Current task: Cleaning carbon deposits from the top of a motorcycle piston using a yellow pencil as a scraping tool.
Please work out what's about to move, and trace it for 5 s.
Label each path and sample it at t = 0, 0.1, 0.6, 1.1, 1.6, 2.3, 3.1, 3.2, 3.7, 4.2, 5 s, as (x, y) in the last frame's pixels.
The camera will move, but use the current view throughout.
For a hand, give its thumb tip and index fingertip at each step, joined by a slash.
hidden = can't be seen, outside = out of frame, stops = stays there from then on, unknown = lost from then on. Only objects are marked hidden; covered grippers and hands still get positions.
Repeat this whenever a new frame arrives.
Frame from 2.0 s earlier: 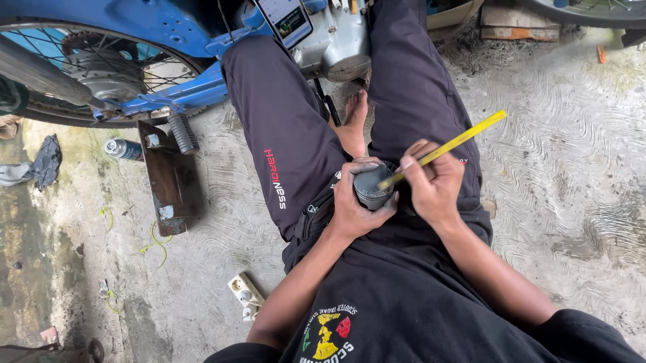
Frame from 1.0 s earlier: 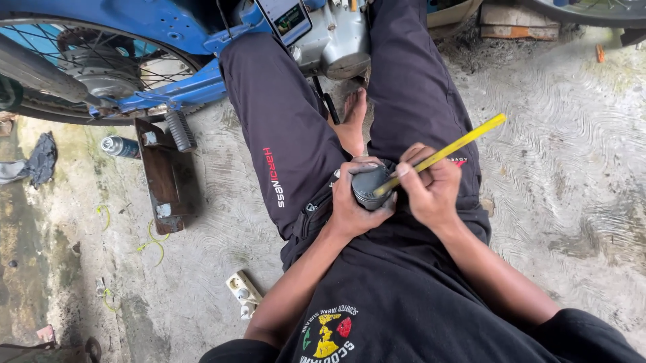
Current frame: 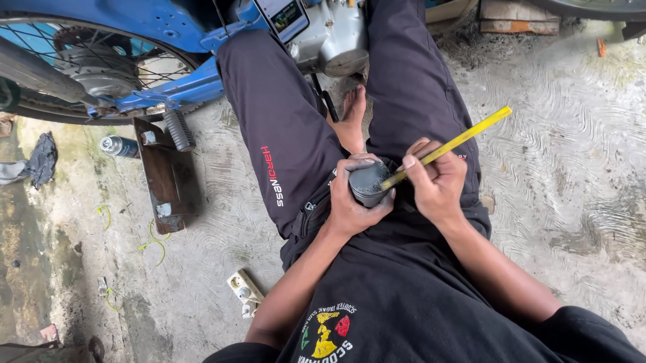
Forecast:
yellow pencil-like scraper: (445, 148) (457, 139) (438, 151) (430, 162) (445, 150) (437, 156) (432, 153) (435, 140) (432, 134) (430, 145) (435, 156)
left hand: (395, 187)/(372, 162) (396, 187)/(373, 162) (394, 188)/(371, 162) (393, 189)/(370, 163) (396, 187)/(372, 162) (395, 186)/(372, 162) (396, 191)/(371, 162) (396, 192)/(371, 158) (403, 197)/(369, 162) (399, 205)/(382, 160) (385, 202)/(380, 172)
right hand: (406, 159)/(410, 173) (422, 144)/(421, 163) (396, 163)/(400, 174) (385, 172)/(392, 184) (403, 160)/(406, 171) (394, 165)/(400, 177) (389, 167)/(395, 178) (399, 152)/(401, 163) (405, 146)/(407, 156) (394, 166)/(399, 173) (391, 178)/(398, 180)

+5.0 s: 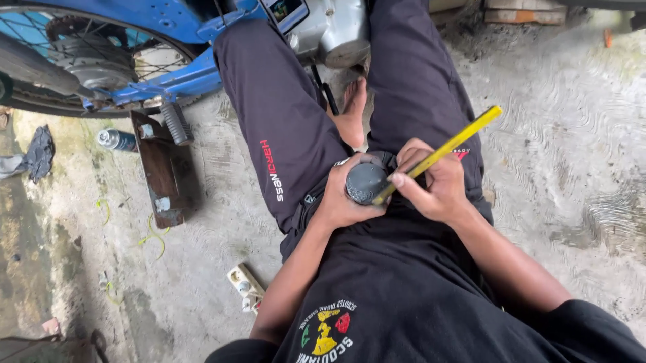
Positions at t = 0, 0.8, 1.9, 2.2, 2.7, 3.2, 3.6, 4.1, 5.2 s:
dark grey motorcycle piston: (365, 184) (366, 182) (366, 182) (365, 181) (367, 182) (366, 182) (366, 179) (367, 177) (375, 167)
left hand: (387, 202)/(382, 171) (387, 199)/(382, 168) (387, 200)/(382, 169) (388, 195)/(383, 167) (388, 200)/(383, 169) (387, 196)/(383, 169) (390, 195)/(383, 165) (391, 195)/(383, 163) (406, 177)/(379, 150)
right hand: (393, 177)/(400, 180) (390, 175)/(398, 182) (388, 177)/(396, 184) (389, 178)/(397, 184) (392, 177)/(399, 182) (396, 172)/(401, 178) (397, 167)/(403, 172) (391, 168)/(398, 175) (403, 158)/(407, 170)

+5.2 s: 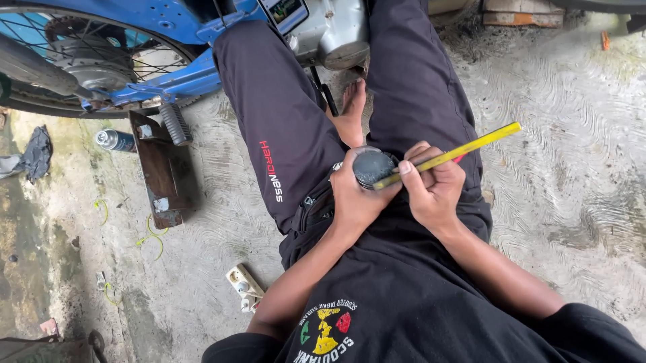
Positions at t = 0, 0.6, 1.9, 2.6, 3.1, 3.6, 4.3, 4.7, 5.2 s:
yellow pencil-like scraper: (447, 156) (437, 147) (431, 137) (442, 122) (442, 121) (446, 120) (438, 126) (435, 126) (431, 127)
left hand: (404, 179)/(377, 152) (397, 187)/(384, 154) (392, 191)/(386, 156) (393, 186)/(384, 155) (393, 186)/(385, 156) (388, 186)/(384, 154) stops
right hand: (401, 160)/(405, 172) (394, 165)/(401, 171) (391, 161)/(395, 163) (403, 141)/(405, 148) (404, 141)/(407, 147) (405, 140)/(409, 147) (396, 149)/(401, 152) (395, 151)/(397, 153) (392, 153)/(393, 152)

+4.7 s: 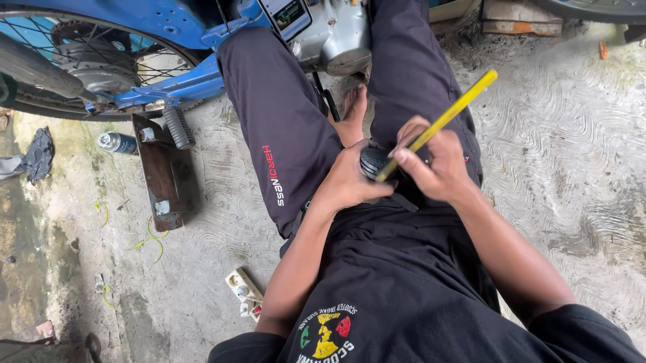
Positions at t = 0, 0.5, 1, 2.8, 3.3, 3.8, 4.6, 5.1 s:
dark grey motorcycle piston: (376, 163) (373, 164) (375, 163) (367, 215) (366, 208) (363, 207) (360, 213) (364, 216)
yellow pencil-like scraper: (436, 127) (432, 127) (440, 122) (414, 184) (401, 182) (399, 180) (394, 185) (402, 190)
left hand: (390, 185)/(384, 157) (387, 186)/(383, 159) (389, 188)/(385, 157) (359, 235)/(379, 171) unknown
right hand: (397, 152)/(398, 154) (393, 154)/(394, 152) (400, 147)/(403, 150) (380, 217)/(384, 216) (374, 215)/(383, 216) (371, 213)/(378, 215) (367, 219)/(373, 220) (372, 225)/(378, 224)

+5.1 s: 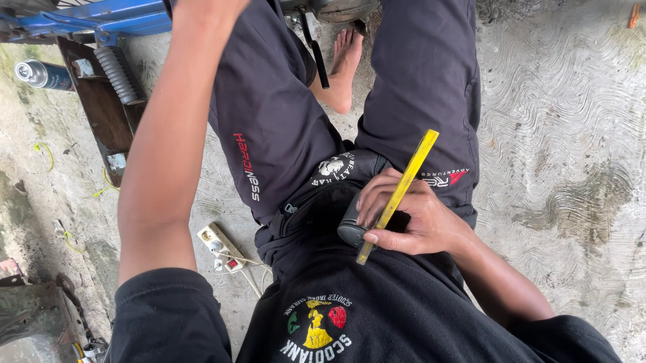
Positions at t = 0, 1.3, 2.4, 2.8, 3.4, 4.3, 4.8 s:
dark grey motorcycle piston: (354, 223) (387, 294) (384, 241) (376, 240) (370, 239) (374, 237) (371, 233)
yellow pencil-like scraper: (399, 195) (475, 273) (460, 209) (461, 211) (442, 209) (445, 190) (451, 189)
right hand: (364, 236)/(370, 231) (425, 294)/(426, 287) (417, 224)/(416, 228) (416, 225)/(416, 231) (407, 218)/(407, 233) (417, 196)/(411, 206) (415, 202)/(413, 214)

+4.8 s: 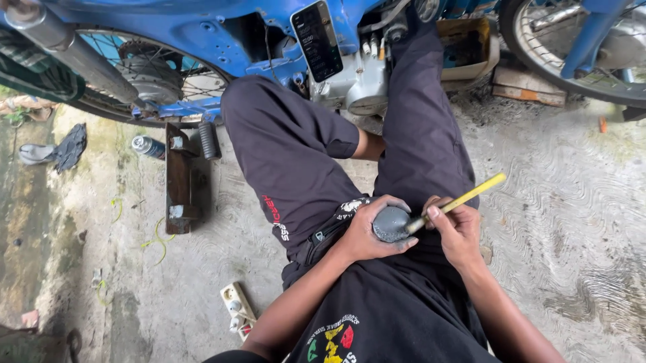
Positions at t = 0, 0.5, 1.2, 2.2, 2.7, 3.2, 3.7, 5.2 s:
yellow pencil-like scraper: (455, 203) (462, 195) (454, 200) (449, 195) (454, 198) (452, 202) (454, 198) (489, 204)
left hand: (413, 242)/(408, 211) (414, 245)/(409, 212) (412, 242)/(407, 210) (406, 247)/(399, 213) (406, 259)/(406, 215) (404, 251)/(397, 211) (408, 249)/(403, 211) (408, 243)/(406, 211)
right hand: (427, 212)/(426, 225) (428, 208)/(427, 220) (427, 208)/(424, 220) (415, 207)/(416, 221) (423, 208)/(425, 227) (423, 208)/(424, 227) (420, 206)/(420, 222) (441, 212)/(435, 208)

